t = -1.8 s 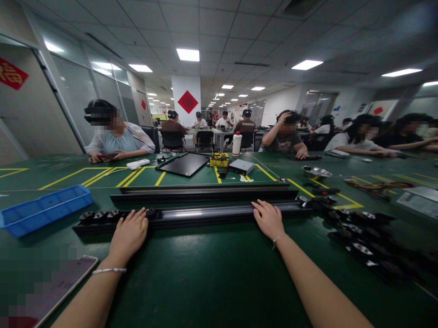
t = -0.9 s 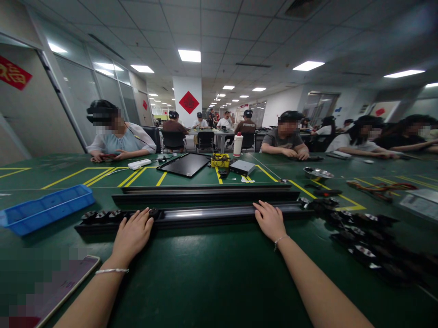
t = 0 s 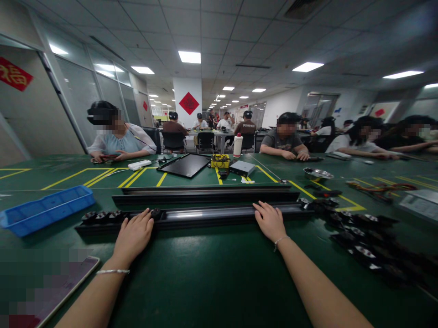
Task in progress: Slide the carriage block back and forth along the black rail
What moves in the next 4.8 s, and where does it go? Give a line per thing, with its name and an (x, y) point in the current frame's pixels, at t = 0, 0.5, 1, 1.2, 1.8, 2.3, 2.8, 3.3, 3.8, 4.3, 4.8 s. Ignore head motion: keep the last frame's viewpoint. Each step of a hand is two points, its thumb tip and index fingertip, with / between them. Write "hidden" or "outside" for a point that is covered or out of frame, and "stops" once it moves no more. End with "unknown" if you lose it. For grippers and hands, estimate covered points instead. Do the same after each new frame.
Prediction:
left hand: (152, 222)/(153, 213) (153, 222)/(154, 213) (157, 223)/(154, 212) (157, 223)/(154, 212) (157, 223)/(156, 214) (158, 224)/(156, 214) (158, 223)/(157, 213) (158, 222)/(157, 213) (159, 221)/(157, 213) (160, 222)/(158, 212) (162, 223)/(159, 212)
right hand: (257, 211)/(253, 205) (252, 212)/(249, 206) (247, 214)/(245, 208) (247, 215)/(244, 208) unknown

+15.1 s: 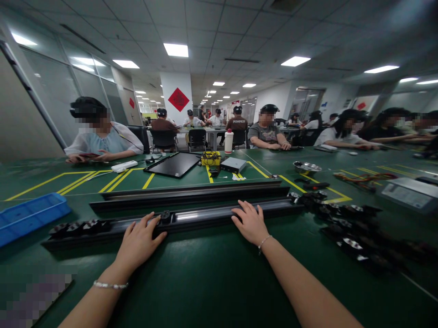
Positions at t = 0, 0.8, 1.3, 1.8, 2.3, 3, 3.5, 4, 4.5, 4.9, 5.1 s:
black carriage block with metal top: (166, 217) (169, 217) (172, 217) (172, 216) (174, 217) (177, 216) (178, 216) stops
left hand: (163, 232)/(159, 218) (168, 235)/(164, 217) (167, 234)/(166, 218) (167, 234)/(166, 217) (168, 234)/(167, 217) (169, 235)/(170, 216) (170, 235)/(170, 216) (170, 236)/(171, 216) (175, 236)/(175, 217) stops

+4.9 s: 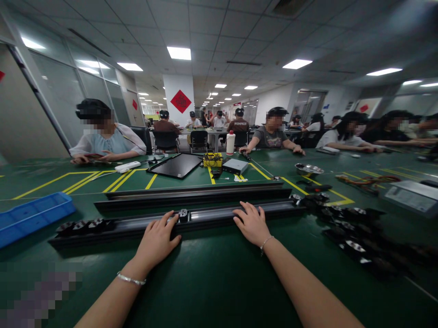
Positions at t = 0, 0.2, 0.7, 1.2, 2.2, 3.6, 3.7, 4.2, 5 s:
black carriage block with metal top: (183, 216) (184, 215) (186, 215) (186, 215) (187, 215) (192, 215) stops
left hand: (178, 235)/(178, 216) (178, 235)/(179, 216) (179, 236)/(180, 216) (179, 235)/(180, 215) (185, 234)/(183, 216) (187, 233)/(186, 215) (187, 232)/(186, 215) (191, 231)/(188, 215) (191, 230)/(189, 215)

